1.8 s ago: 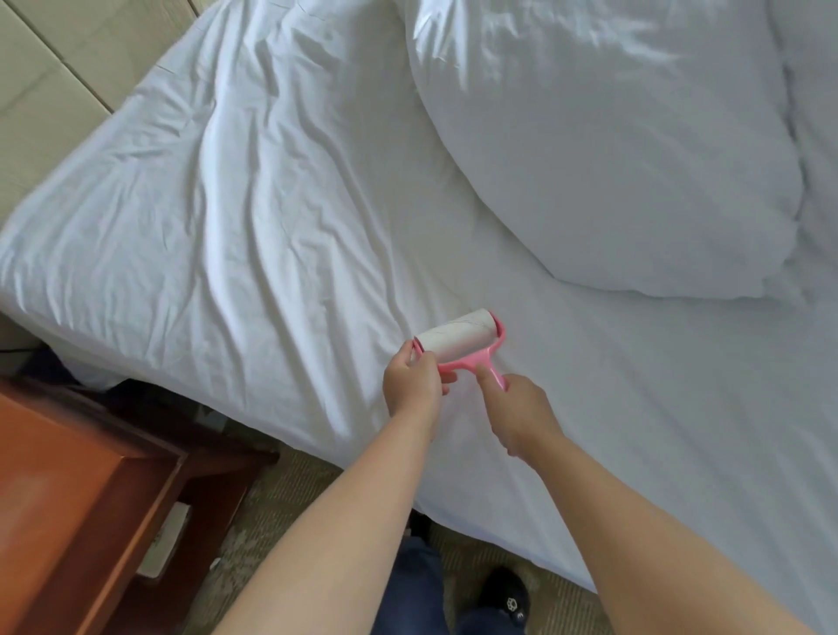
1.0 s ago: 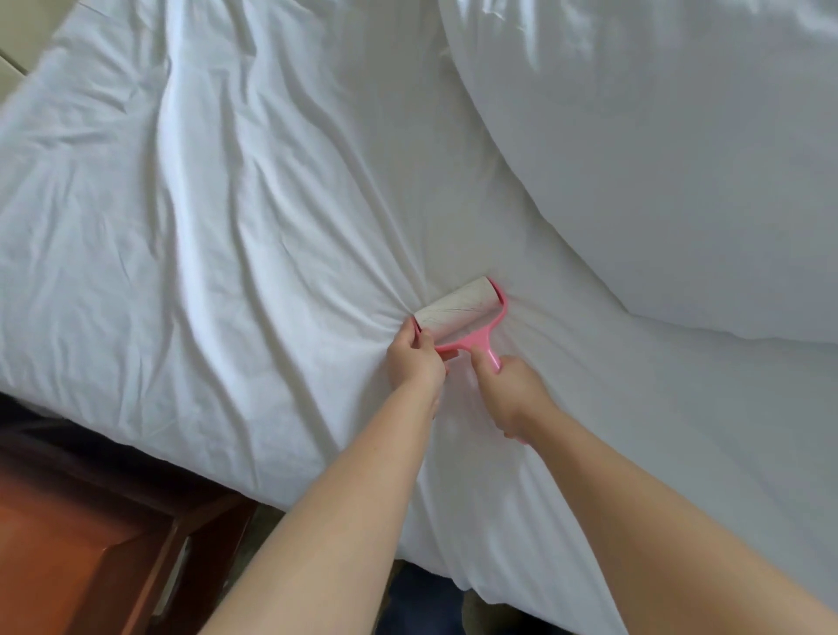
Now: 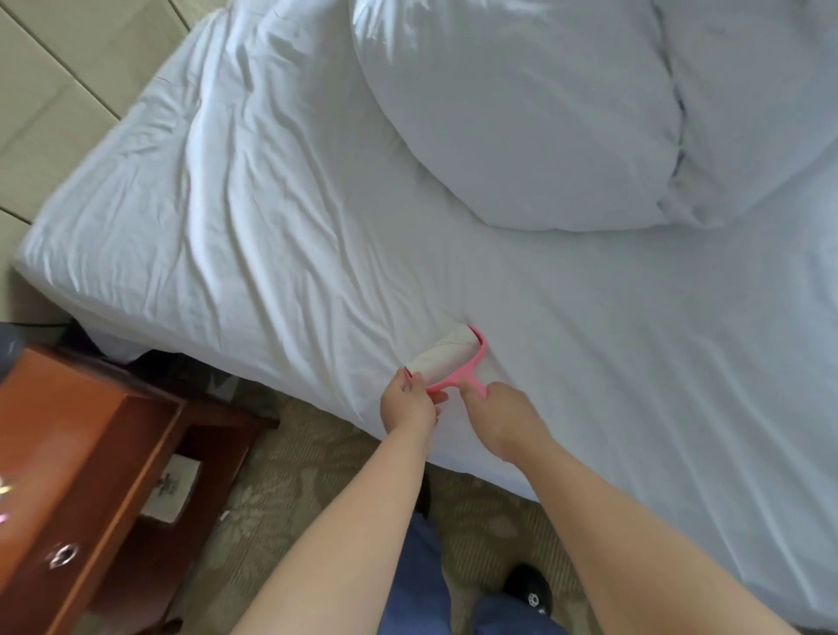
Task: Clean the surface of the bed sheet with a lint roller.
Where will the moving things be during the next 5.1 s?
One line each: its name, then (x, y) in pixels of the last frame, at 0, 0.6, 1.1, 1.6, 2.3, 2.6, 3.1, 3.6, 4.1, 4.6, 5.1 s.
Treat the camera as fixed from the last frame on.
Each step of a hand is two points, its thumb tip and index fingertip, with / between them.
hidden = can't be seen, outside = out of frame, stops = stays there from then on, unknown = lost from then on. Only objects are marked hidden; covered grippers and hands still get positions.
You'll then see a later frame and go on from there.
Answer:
pink lint roller: (449, 363) (548, 384) (544, 311) (544, 267) (551, 399) (521, 398) (476, 326) (468, 240) (469, 267) (472, 347) (403, 348)
left hand: (412, 374)/(407, 363) (502, 372)/(526, 363) (506, 311)/(517, 299) (508, 269)/(513, 258) (505, 391)/(524, 379) (476, 402)/(488, 374) (443, 328)/(449, 311) (438, 245)/(439, 235) (438, 271)/(439, 257) (429, 361)/(446, 335) (367, 355)/(373, 332)
right hand: (463, 370)/(478, 416) (555, 406)/(529, 444) (543, 324)/(529, 366) (541, 282)/(532, 317) (559, 422)/(542, 466) (530, 425)/(517, 465) (480, 342)/(471, 383) (466, 255)/(459, 287) (467, 282)/(460, 317) (475, 368)/(467, 413) (406, 365)/(394, 402)

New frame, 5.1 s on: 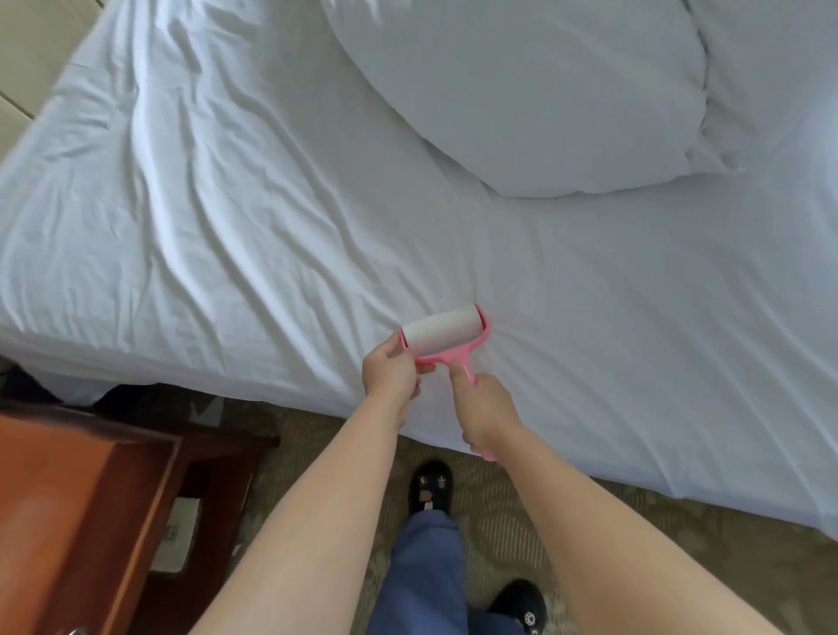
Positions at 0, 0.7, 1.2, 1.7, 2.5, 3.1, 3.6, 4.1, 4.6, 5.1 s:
pink lint roller: (446, 339) (391, 212) (388, 204) (436, 297) (631, 352) (613, 246) (613, 229) (639, 362) (681, 377) (671, 237)
left hand: (405, 353)/(403, 327) (359, 227)/(357, 213) (357, 220)/(354, 207) (396, 311)/(395, 294) (589, 349)/(596, 325) (577, 250)/(573, 233) (579, 231)/(572, 216) (598, 361)/(597, 337) (628, 374)/(640, 353) (635, 242)/(625, 225)
right hand: (457, 357)/(450, 399) (392, 226)/(400, 263) (391, 220)/(401, 251) (444, 314)/(449, 355) (642, 373)/(625, 418) (616, 259)/(601, 299) (616, 240)/(601, 277) (662, 378)/(638, 431) (694, 403)/(654, 436) (674, 251)/(653, 292)

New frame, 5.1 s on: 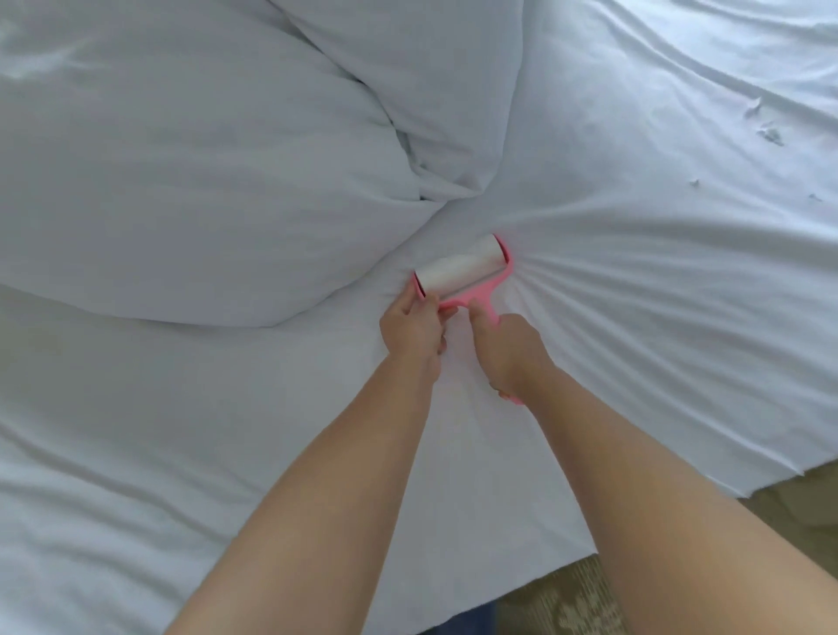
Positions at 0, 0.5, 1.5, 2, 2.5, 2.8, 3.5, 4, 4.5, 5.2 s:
pink lint roller: (465, 276) (450, 244) (576, 378) (563, 265) (537, 173) (543, 194) (665, 393) (691, 369) (659, 190) (675, 218)
left hand: (436, 298)/(419, 277) (422, 262)/(412, 252) (533, 387)/(523, 357) (518, 273)/(510, 248) (490, 184)/(501, 191) (504, 204)/(497, 191) (617, 401)/(601, 364) (637, 364)/(621, 338) (615, 194)/(599, 182) (632, 219)/(614, 200)
right hand: (473, 299)/(481, 347) (455, 263)/(468, 302) (602, 408)/(586, 459) (569, 284)/(560, 338) (538, 184)/(530, 234) (550, 207)/(538, 252) (692, 431)/(652, 481) (706, 398)/(680, 448) (675, 204)/(646, 250) (694, 228)/(652, 277)

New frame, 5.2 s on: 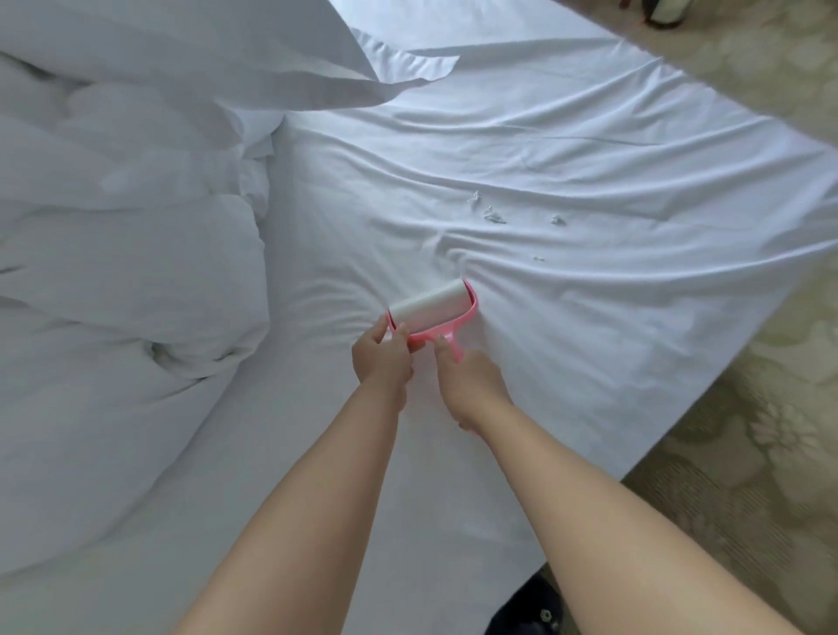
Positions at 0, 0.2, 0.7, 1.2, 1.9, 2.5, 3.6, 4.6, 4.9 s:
pink lint roller: (435, 316) (470, 317) (538, 320) (497, 209) (498, 204) (562, 303) (537, 152) (608, 219) (658, 217)
left hand: (402, 327)/(390, 309) (436, 327)/(417, 310) (504, 328)/(484, 311) (463, 222)/(450, 213) (466, 218)/(452, 211) (529, 319)/(510, 301) (506, 165)/(489, 163) (581, 238)/(553, 232) (621, 233)/(625, 227)
right hand: (436, 330)/(440, 366) (484, 331)/(482, 374) (547, 338)/(535, 374) (505, 218)/(503, 258) (507, 211)/(507, 251) (587, 313)/(581, 356) (547, 158)/(543, 199) (633, 225)/(631, 270) (687, 226)/(680, 271)

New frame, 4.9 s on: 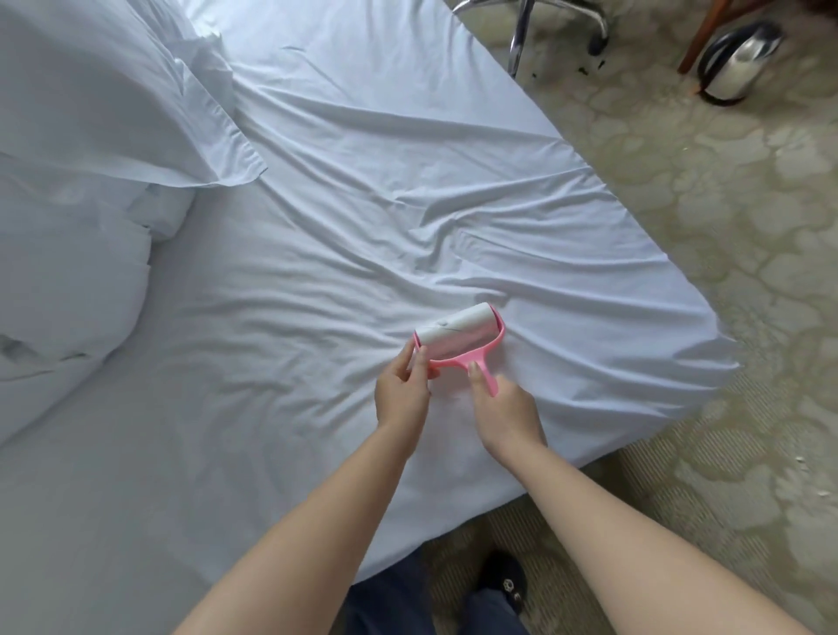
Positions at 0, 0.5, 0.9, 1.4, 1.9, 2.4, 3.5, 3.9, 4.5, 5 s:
pink lint roller: (462, 340) (468, 341) (465, 379) (486, 455) (417, 397) (520, 500) (418, 382) (393, 358) (413, 459) (407, 442)
left hand: (420, 346)/(429, 341) (433, 397)/(373, 342) (429, 393)/(375, 342) (413, 393)/(384, 352) (367, 455)/(359, 396) (421, 515)/(409, 453) (407, 468)/(361, 408) (390, 460)/(337, 403) (398, 499)/(334, 432) (379, 494)/(326, 426)
right hand: (476, 359)/(476, 396) (482, 376)/(496, 367) (491, 418)/(510, 423) (517, 488)/(536, 489) (440, 423)/(461, 414) (557, 547)/(578, 545) (434, 406)/(456, 388) (407, 386)/(431, 377) (431, 500)/(457, 505) (420, 481)/(450, 472)

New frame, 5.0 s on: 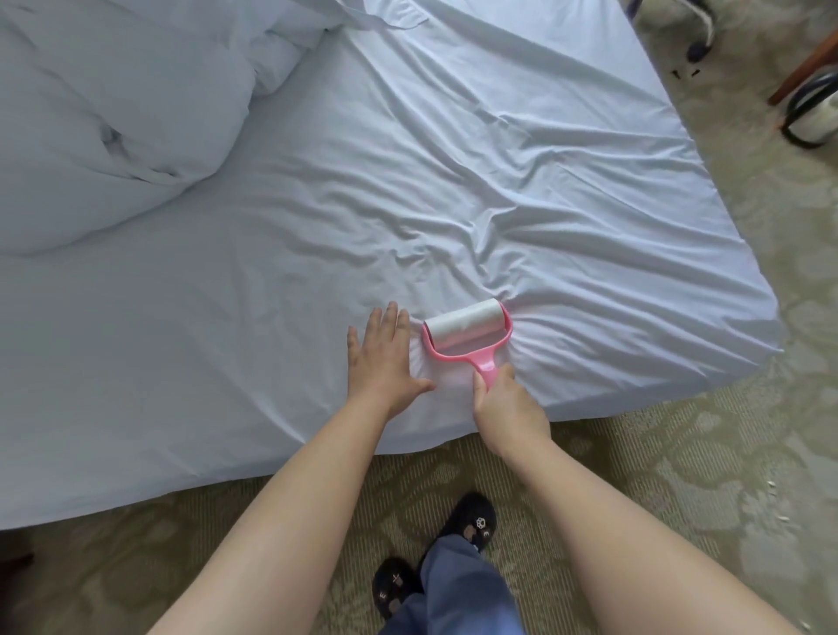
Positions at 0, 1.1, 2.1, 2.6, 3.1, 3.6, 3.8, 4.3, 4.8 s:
pink lint roller: (469, 334) (469, 347) (507, 364) (496, 332) (472, 266) (456, 228) (455, 229) (478, 254) (538, 323)
left hand: (432, 373)/(397, 300) (423, 410)/(400, 330) (465, 385)/(443, 319) (461, 372)/(459, 334) (445, 295)/(440, 254) (442, 263)/(432, 213) (436, 264)/(434, 220) (441, 287)/(455, 226) (494, 357)/(501, 329)
right hand: (477, 368)/(499, 373) (474, 381)/(492, 393) (517, 401)/(529, 417) (505, 368)/(519, 380) (478, 297)/(497, 304) (464, 258)/(484, 263) (463, 259)/(482, 266) (481, 285)/(497, 299) (540, 359)/(551, 375)

